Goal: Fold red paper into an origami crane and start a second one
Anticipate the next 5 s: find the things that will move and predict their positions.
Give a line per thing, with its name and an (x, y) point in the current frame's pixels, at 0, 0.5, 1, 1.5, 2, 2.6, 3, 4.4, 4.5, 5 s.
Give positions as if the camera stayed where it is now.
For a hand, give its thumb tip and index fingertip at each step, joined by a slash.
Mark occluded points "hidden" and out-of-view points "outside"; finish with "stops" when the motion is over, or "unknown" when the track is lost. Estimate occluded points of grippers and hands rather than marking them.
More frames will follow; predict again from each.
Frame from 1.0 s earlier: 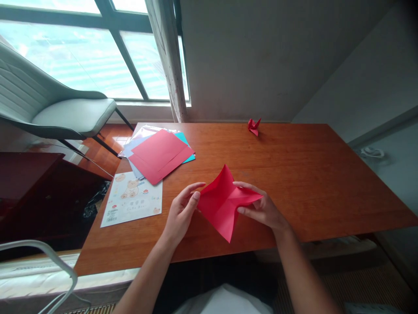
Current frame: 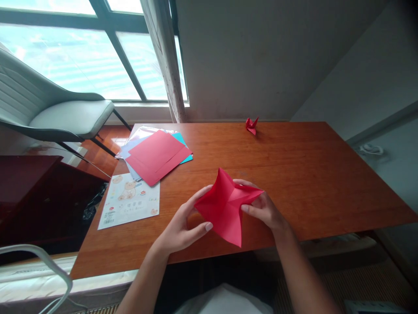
left hand: (212, 224)/(210, 188) (214, 228)/(210, 188) (216, 226)/(214, 191) (216, 223)/(212, 188) (217, 223)/(214, 189) (219, 222)/(216, 188) (216, 213)/(215, 192) (209, 207)/(210, 193) stops
right hand: (241, 208)/(236, 183) (243, 207)/(238, 183) (241, 208)/(235, 183) (239, 209)/(234, 184) (236, 212)/(230, 186) (234, 212)/(229, 186) (234, 211)/(232, 181) (230, 209)/(229, 186) (230, 208)/(228, 187) (228, 210)/(226, 193)

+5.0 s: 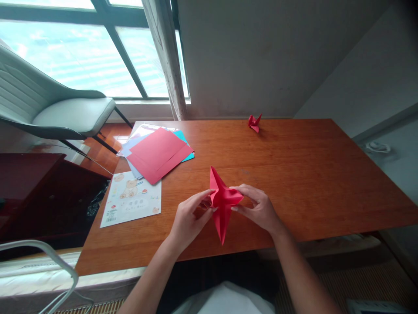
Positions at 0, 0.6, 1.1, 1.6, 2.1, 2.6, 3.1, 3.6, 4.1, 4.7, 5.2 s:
red origami paper: (223, 201) (223, 201) (223, 204) (222, 207) (222, 214) (218, 211) (211, 214) (207, 209) (213, 213) (212, 217) (213, 214)
left hand: (212, 207)/(215, 193) (212, 206)/(217, 196) (215, 208)/(216, 200) (215, 208)/(216, 204) (217, 212)/(213, 194) (216, 208)/(218, 202) (214, 206)/(212, 203) (215, 204)/(211, 200) (214, 207)/(213, 201) (211, 209)/(210, 199) (215, 219)/(212, 199)
right hand: (231, 209)/(228, 192) (231, 206)/(229, 194) (231, 206)/(228, 196) (229, 207)/(228, 198) (228, 207)/(227, 191) (221, 205)/(220, 197) (226, 206)/(222, 198) (222, 210)/(218, 201) (224, 209)/(225, 215) (228, 201)/(224, 198) (228, 206)/(220, 207)

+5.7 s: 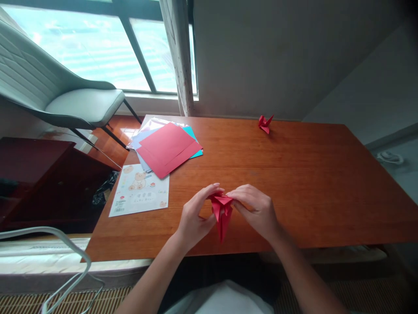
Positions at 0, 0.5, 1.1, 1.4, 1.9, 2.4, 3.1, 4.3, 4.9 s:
red origami paper: (222, 211) (221, 209) (232, 210) (232, 210) (228, 212) (229, 212) (228, 210) (227, 201) (228, 205)
left hand: (220, 210)/(218, 187) (222, 207)/(216, 185) (226, 218)/(223, 203) (226, 216)/(226, 198) (221, 208)/(222, 204) (222, 208)/(222, 204) (224, 208)/(226, 201) (214, 216)/(228, 203) (219, 211)/(227, 209)
right hand: (233, 202)/(227, 199) (229, 207)/(225, 204) (235, 204)/(233, 203) (237, 206)/(235, 204) (236, 208)/(234, 207) (235, 208)/(233, 193) (233, 208)/(231, 201) (239, 210)/(229, 210) (238, 211)/(228, 207)

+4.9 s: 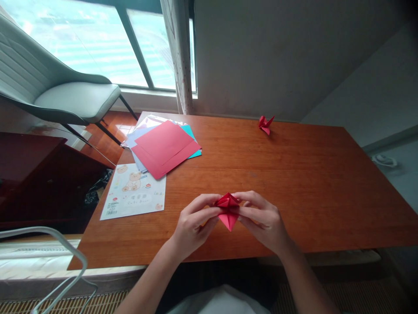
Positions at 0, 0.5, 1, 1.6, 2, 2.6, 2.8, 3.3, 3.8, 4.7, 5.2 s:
red origami paper: (228, 209) (228, 212) (224, 204) (224, 204) (235, 208) (231, 211) (226, 211) (227, 217) (226, 213) (222, 201) (218, 205)
left hand: (218, 216)/(227, 214) (218, 217)/(220, 215) (219, 211)/(221, 203) (222, 213)/(222, 203) (216, 208)/(218, 201) (218, 209)/(219, 207) (220, 211)/(223, 210) (217, 212)/(225, 210) (214, 209)/(221, 207) (215, 208)/(221, 203) (219, 208)/(215, 205)
right hand: (238, 215)/(228, 212) (237, 214)/(241, 218) (229, 210)/(227, 205) (229, 210)/(229, 206) (236, 214)/(236, 206) (233, 215)/(232, 209) (233, 215)/(232, 209) (231, 221)/(235, 218) (231, 216)/(231, 214) (232, 205)/(230, 196) (231, 200)/(229, 198)

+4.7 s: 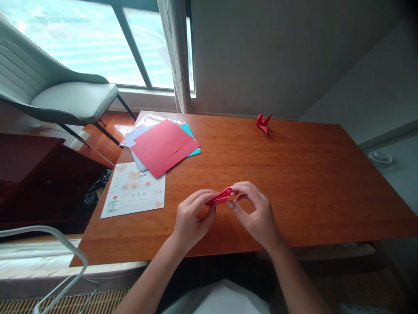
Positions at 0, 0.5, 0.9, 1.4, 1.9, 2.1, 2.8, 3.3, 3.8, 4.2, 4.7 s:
left hand: (214, 205)/(220, 199) (217, 204)/(214, 202) (216, 205)/(215, 202) (219, 206)/(218, 202) (220, 206)/(219, 202) (213, 199)/(215, 187) (211, 196)/(217, 192) (210, 195)/(217, 192) (214, 197)/(215, 190) stops
right hand: (230, 201)/(228, 193) (229, 196)/(227, 194) (228, 193)/(224, 192) (229, 191)/(226, 194) (230, 194)/(229, 196) (230, 193)/(225, 189) (226, 181)/(224, 182) (226, 184)/(224, 186) (228, 183)/(229, 185) stops

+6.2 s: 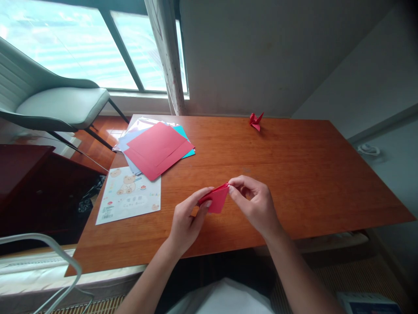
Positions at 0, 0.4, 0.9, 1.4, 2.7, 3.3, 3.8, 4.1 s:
red origami paper: (216, 198) (211, 191) (213, 197) (217, 195) (215, 193) (215, 199) stops
left hand: (208, 203)/(212, 190) (207, 202)/(205, 199) (206, 206)/(209, 205) (208, 207)/(213, 205) (210, 200)/(208, 185) (206, 198)/(207, 190) (206, 197)/(211, 194) (207, 198)/(211, 194)

